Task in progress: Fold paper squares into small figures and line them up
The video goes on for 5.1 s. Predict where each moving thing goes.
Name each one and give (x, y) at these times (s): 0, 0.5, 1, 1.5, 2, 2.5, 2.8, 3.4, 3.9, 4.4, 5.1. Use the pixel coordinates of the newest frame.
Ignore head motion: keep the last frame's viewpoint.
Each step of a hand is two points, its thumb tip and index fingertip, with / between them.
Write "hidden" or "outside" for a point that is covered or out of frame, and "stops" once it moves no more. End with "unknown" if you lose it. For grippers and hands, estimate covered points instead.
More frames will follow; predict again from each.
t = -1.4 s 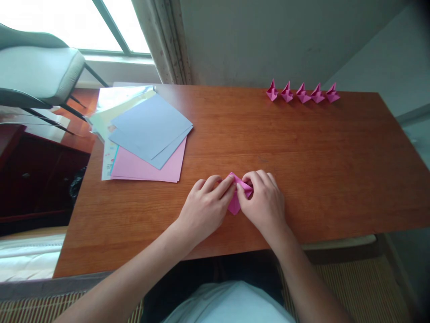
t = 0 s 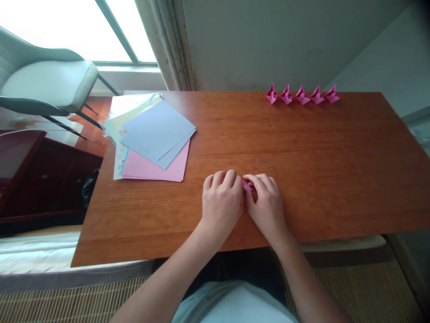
pink folded origami paper: (246, 188) (235, 192) (233, 192) (237, 189) (237, 189) (238, 189) (237, 189) (235, 188) (235, 188) (235, 188) (242, 181)
left hand: (240, 186)/(240, 187) (221, 192)/(236, 183) (214, 188)/(220, 179) (232, 206)/(237, 193) (243, 218)/(237, 192) (242, 218)/(238, 192) (236, 219)/(238, 197) (232, 223)/(240, 205) (231, 223)/(240, 206) (231, 223)/(240, 206) (240, 204)/(239, 182)
right hand: (247, 185)/(243, 180) (247, 186)/(242, 178) (246, 186)/(242, 179) (246, 186)/(242, 179) (252, 186)/(243, 180) (255, 188)/(247, 181) (251, 189)/(246, 182) (250, 190)/(246, 185) (250, 190)/(247, 187) (249, 190)/(247, 188) (247, 202)/(246, 189)

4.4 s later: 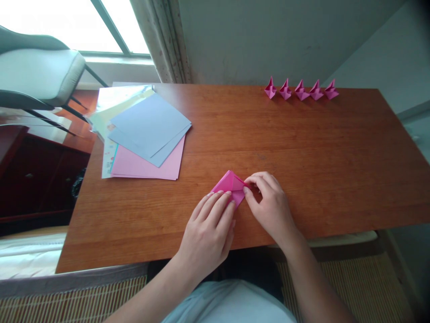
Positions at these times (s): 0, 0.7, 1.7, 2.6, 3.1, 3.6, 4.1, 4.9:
pink folded origami paper: (232, 187) (240, 179) (231, 194) (230, 194) (230, 192) (228, 186) stops
left hand: (229, 222)/(238, 204) (239, 203)/(237, 180) (225, 185)/(223, 171) (218, 211)/(229, 197) (220, 209)/(228, 198) (222, 198)/(226, 196) (218, 192)/(226, 180) (220, 190)/(227, 181)
right hand: (248, 188)/(245, 187) (246, 201)/(245, 187) (251, 201)/(241, 196) (245, 201)/(232, 194) (244, 201)/(234, 197) (239, 193)/(234, 194) (235, 186)/(233, 186) (237, 183)/(232, 183)

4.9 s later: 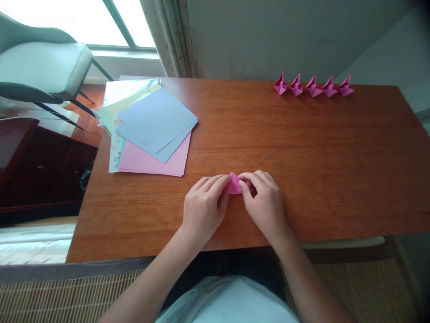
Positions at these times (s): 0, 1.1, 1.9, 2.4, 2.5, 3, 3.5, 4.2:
left hand: (226, 188)/(233, 179) (228, 189)/(231, 181) (230, 190)/(234, 188) (230, 190)/(234, 189) (229, 190)/(234, 190) (229, 190)/(234, 190) (231, 199)/(235, 192) (229, 200)/(235, 193)
right hand: (243, 182)/(238, 182) (244, 185)/(239, 183) (246, 188)/(242, 189) (244, 188)/(241, 189) (244, 188)/(241, 190) (242, 187)/(241, 191) (244, 198)/(238, 200) (243, 199)/(237, 199)

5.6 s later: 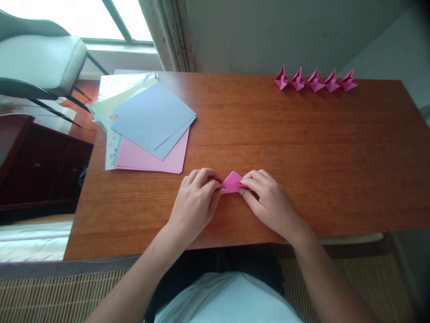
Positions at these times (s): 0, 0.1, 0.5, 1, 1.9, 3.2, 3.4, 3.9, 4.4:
left hand: (221, 188)/(221, 192) (220, 188)/(222, 191) (221, 188)/(226, 182) (227, 186)/(235, 174) (226, 185)/(232, 177) (226, 184)/(231, 178) (226, 185)/(232, 177) (230, 197)/(239, 182) (240, 212)/(242, 188)
right hand: (241, 188)/(238, 192) (241, 188)/(238, 192) (243, 185)/(237, 184) (241, 180)/(238, 183) (239, 178)/(241, 184) stops

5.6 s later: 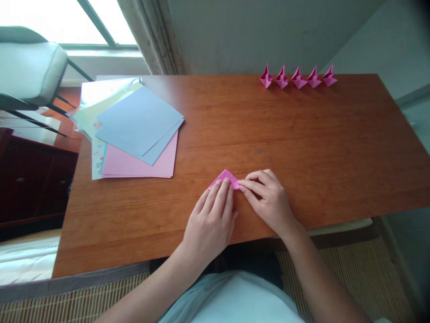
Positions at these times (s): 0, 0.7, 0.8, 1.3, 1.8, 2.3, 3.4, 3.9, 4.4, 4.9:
left hand: (233, 211)/(233, 188) (232, 211)/(234, 188) (232, 211)/(234, 187) (233, 212)/(233, 189) (232, 210)/(235, 187) (234, 211)/(233, 188) (207, 212)/(205, 186) (223, 192)/(230, 178) (226, 191)/(231, 182) (223, 190)/(230, 184)
right hand: (243, 186)/(235, 185) (242, 184)/(232, 178) (241, 184)/(232, 179) (252, 178)/(243, 173) (238, 185)/(234, 177) (252, 185)/(239, 179) (241, 184)/(231, 174) (238, 186)/(236, 174) (239, 186)/(234, 178) (245, 187)/(239, 179)

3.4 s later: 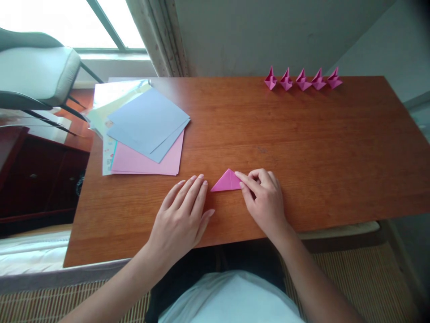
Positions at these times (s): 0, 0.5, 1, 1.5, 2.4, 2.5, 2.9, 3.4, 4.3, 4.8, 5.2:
pink folded origami paper: (229, 182) (236, 179) (236, 179) (239, 180) (232, 168) (230, 168) (228, 174) (230, 177) (233, 181) stops
left hand: (211, 209)/(210, 183) (227, 190)/(234, 176) (230, 189)/(235, 181) (227, 188)/(234, 182) (222, 175)/(231, 167) (221, 175)/(231, 163) (218, 177)/(228, 160) (225, 177)/(233, 162) (231, 181)/(240, 165) (234, 182)/(241, 167) (228, 186)/(240, 167)
right hand: (244, 182)/(235, 173) (242, 184)/(240, 173) (242, 185)/(238, 177) (249, 186)/(243, 178) (233, 178)/(237, 159) (232, 179)/(234, 159) (237, 182)/(228, 165) (242, 179)/(231, 168) (246, 180)/(237, 172) (247, 183)/(232, 176) (247, 185)/(231, 183)

